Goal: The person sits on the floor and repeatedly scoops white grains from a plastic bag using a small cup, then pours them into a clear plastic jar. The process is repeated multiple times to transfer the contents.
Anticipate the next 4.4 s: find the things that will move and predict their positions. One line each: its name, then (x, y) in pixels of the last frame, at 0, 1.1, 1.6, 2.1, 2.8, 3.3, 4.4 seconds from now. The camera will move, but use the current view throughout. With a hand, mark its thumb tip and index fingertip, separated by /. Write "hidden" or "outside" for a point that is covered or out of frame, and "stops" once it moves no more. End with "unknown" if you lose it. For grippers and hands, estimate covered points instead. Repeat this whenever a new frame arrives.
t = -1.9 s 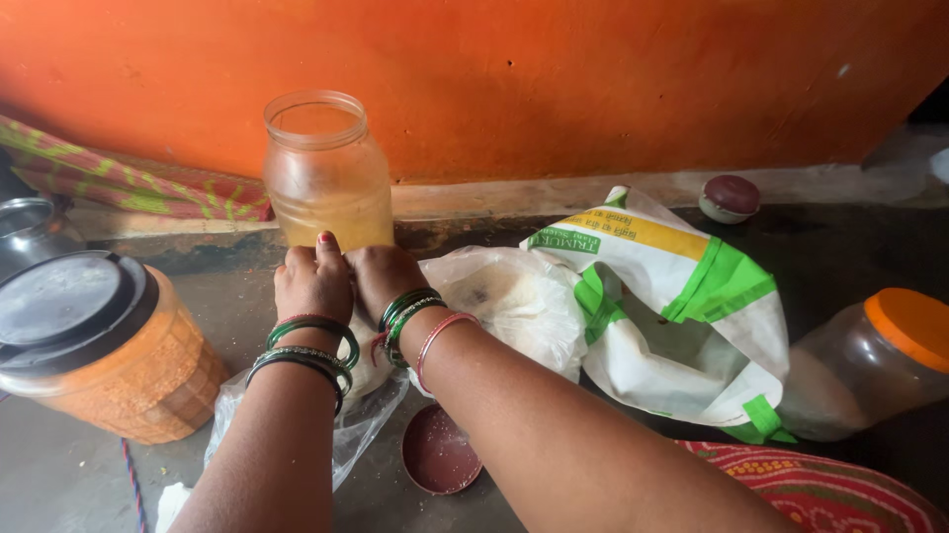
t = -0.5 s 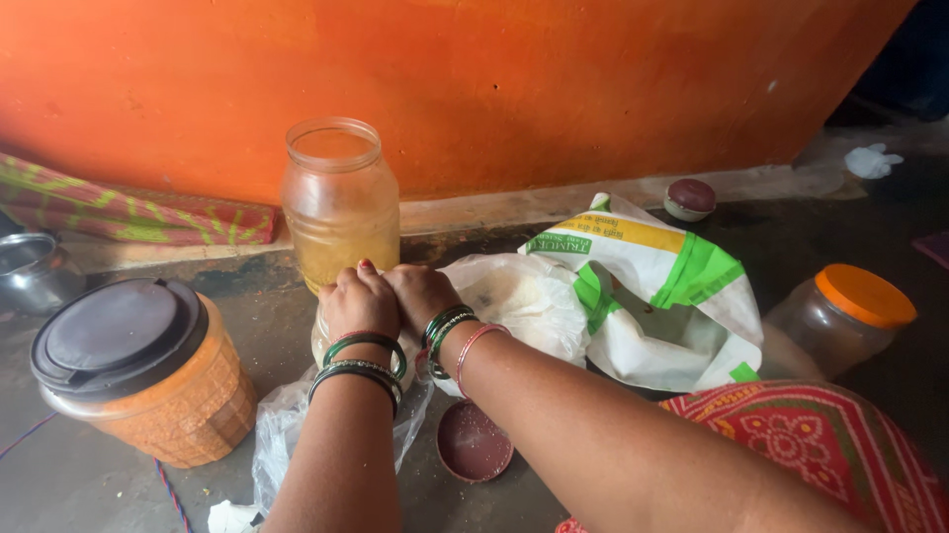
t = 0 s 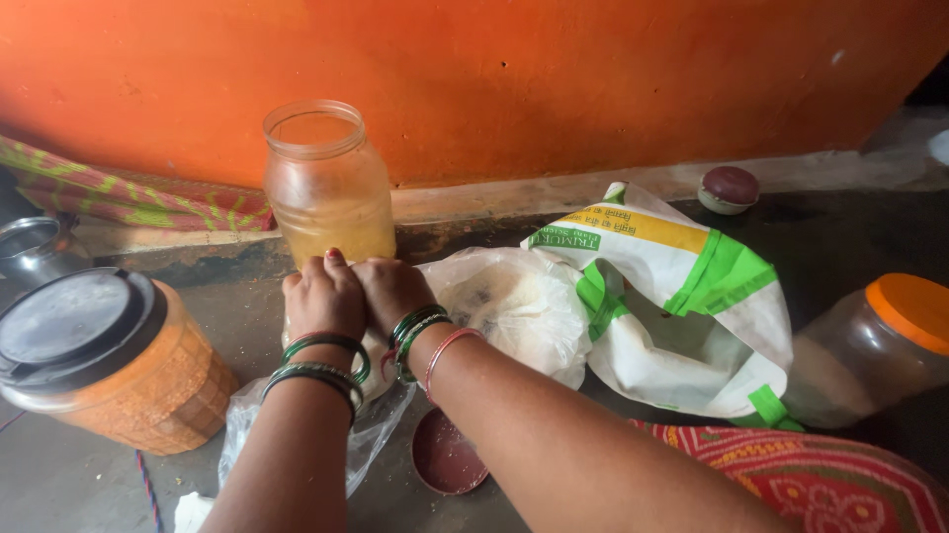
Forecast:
small translucent white plastic cup: hidden (446, 237) (494, 303) (493, 306) (483, 312) hidden (471, 306)
left hand: (334, 253)/(331, 266) (387, 231)/(341, 219) (470, 314)/(452, 311) (454, 311)/(449, 335) (456, 312)/(457, 341) (454, 312)/(459, 340) (432, 282)/(459, 306)
right hand: (344, 280)/(349, 286) (447, 249)/(453, 243) (497, 311)/(504, 302) (509, 309)/(506, 308) (495, 321)/(493, 313) (492, 343)/(497, 346) (486, 306)/(478, 302)

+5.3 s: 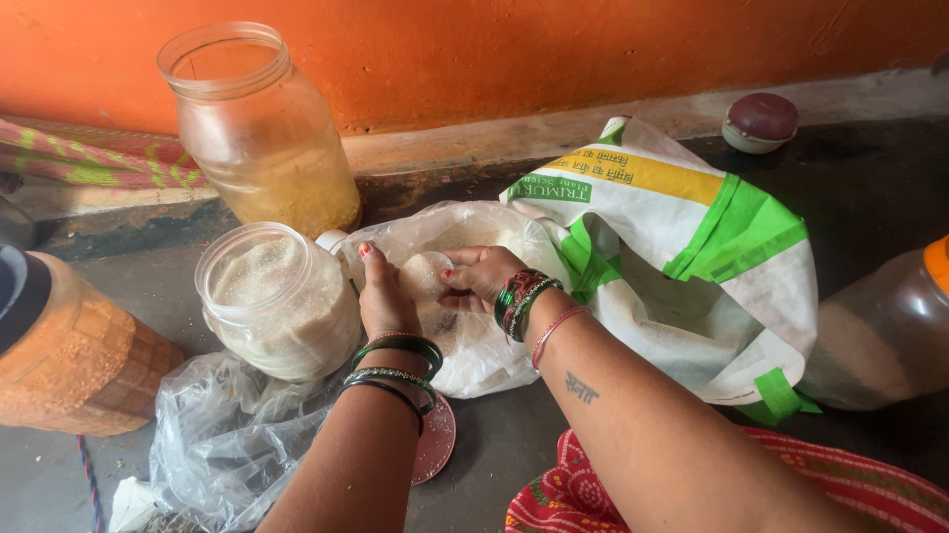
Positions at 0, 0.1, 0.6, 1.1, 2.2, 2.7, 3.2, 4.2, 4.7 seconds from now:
left hand: (363, 245)/(405, 263) (360, 247)/(399, 267) (360, 255)/(400, 272) (362, 250)/(399, 272) (361, 253)/(397, 266) (365, 253)/(399, 271) (368, 255)/(404, 265) (371, 266)/(402, 270) (368, 267)/(399, 282)

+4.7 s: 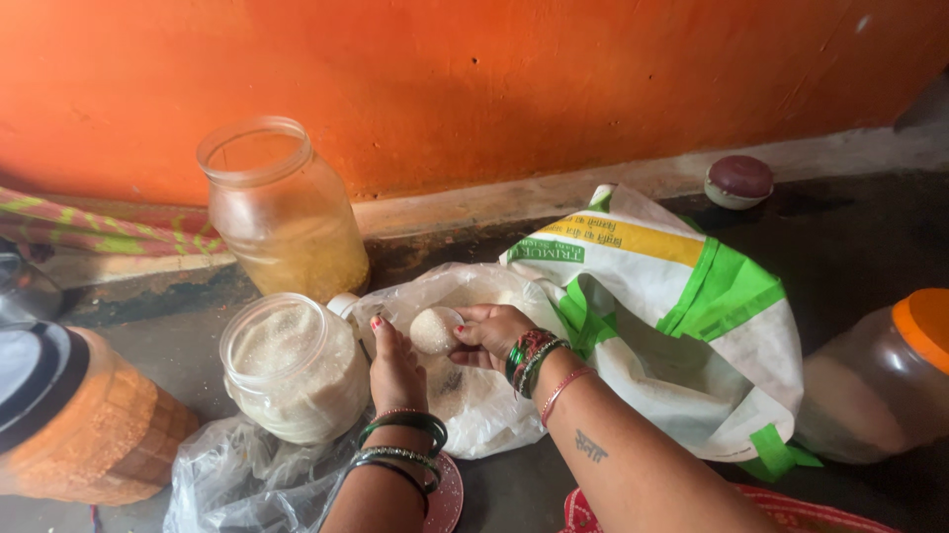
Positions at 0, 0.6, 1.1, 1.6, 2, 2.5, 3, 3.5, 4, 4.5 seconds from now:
left hand: (375, 322)/(404, 334) (381, 324)/(400, 333) (389, 327)/(403, 336) (392, 326)/(419, 334) (394, 328)/(423, 339) (394, 324)/(429, 336) (394, 322)/(432, 338) (394, 324)/(432, 343) (394, 323)/(429, 345) (391, 323)/(422, 336)

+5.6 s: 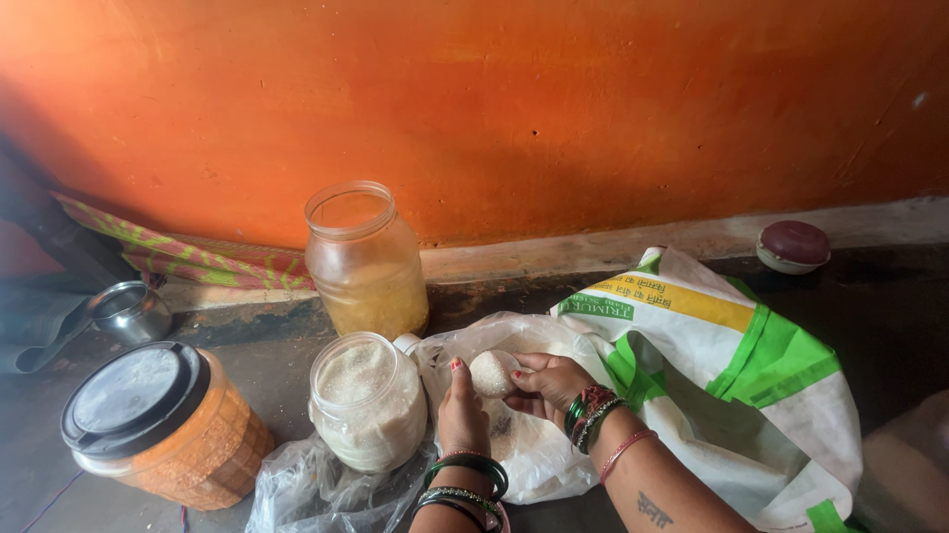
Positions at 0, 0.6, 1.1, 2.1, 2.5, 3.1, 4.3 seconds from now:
small translucent white plastic cup: (494, 373) (487, 359) (422, 321) (350, 351) (340, 357) hidden hidden
left hand: (453, 361)/(482, 376) (440, 344)/(470, 346) (365, 303)/(406, 306) (319, 319)/(336, 346) (336, 349)/(324, 345) (339, 366)/(320, 322) (338, 375)/(319, 327)
right hand: (515, 374)/(504, 360) (511, 358)/(501, 343) (441, 321)/(432, 305) (349, 360)/(352, 351) (347, 370)/(350, 355) (354, 364)/(349, 357) (349, 364)/(348, 365)

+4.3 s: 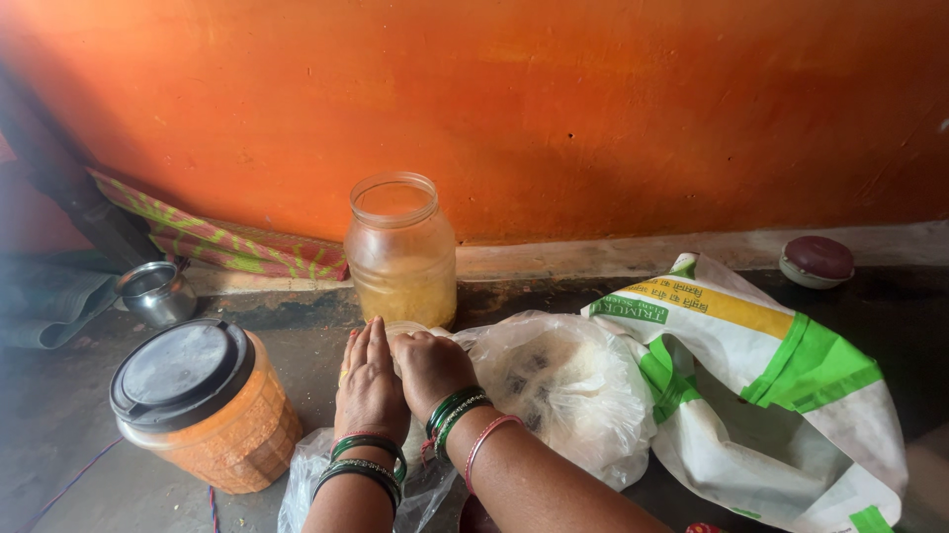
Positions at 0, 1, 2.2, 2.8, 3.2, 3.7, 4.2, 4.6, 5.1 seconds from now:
small translucent white plastic cup: hidden hidden hidden (400, 338) (464, 306) (526, 373) (548, 358) (554, 357) (562, 355)
left hand: (390, 364)/(372, 316) (394, 365)/(383, 322) (389, 369)/(382, 321) (380, 368)/(370, 315) (379, 368)/(373, 316) (378, 371)/(376, 316) (481, 343)/(479, 296) (531, 405)/(518, 380) (561, 419)/(535, 386)
right hand: (405, 353)/(402, 355) (404, 348)/(401, 348) (404, 348)/(401, 348) (405, 350)/(409, 339) (473, 320)/(479, 318) (535, 386)/(541, 379) (554, 372)/(560, 364) (582, 356)/(577, 351) (582, 343)/(577, 343)

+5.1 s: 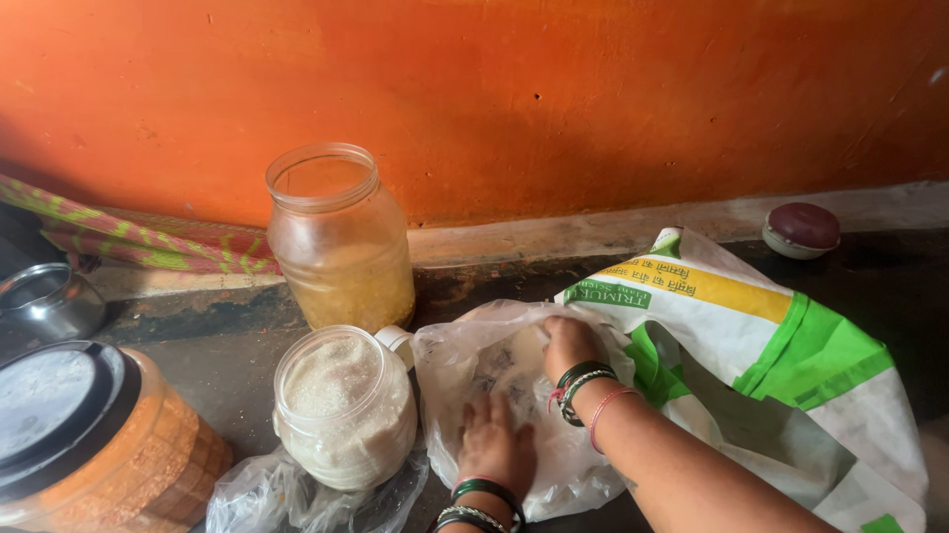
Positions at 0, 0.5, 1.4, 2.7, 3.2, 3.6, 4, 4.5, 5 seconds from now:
small translucent white plastic cup: (528, 350) (537, 347) (526, 351) (497, 380) (491, 379) (481, 346) (409, 311) (332, 338) (324, 357)
left hand: (528, 428)/(497, 388) (579, 466)/(578, 430) (488, 399)/(457, 390) (476, 368)/(469, 365) (456, 364)/(478, 368) (434, 329)/(464, 333) (324, 285)/(376, 292) (264, 310)/(300, 326) (280, 323)/(296, 325)
right hand: (551, 336)/(545, 335) (542, 356)/(545, 348) (530, 360)/(535, 354) (515, 379)/(512, 378) (514, 376)/(505, 377) (507, 343)/(494, 342) (437, 309)/(429, 311) (340, 340)/(344, 327) (330, 372)/(342, 354)

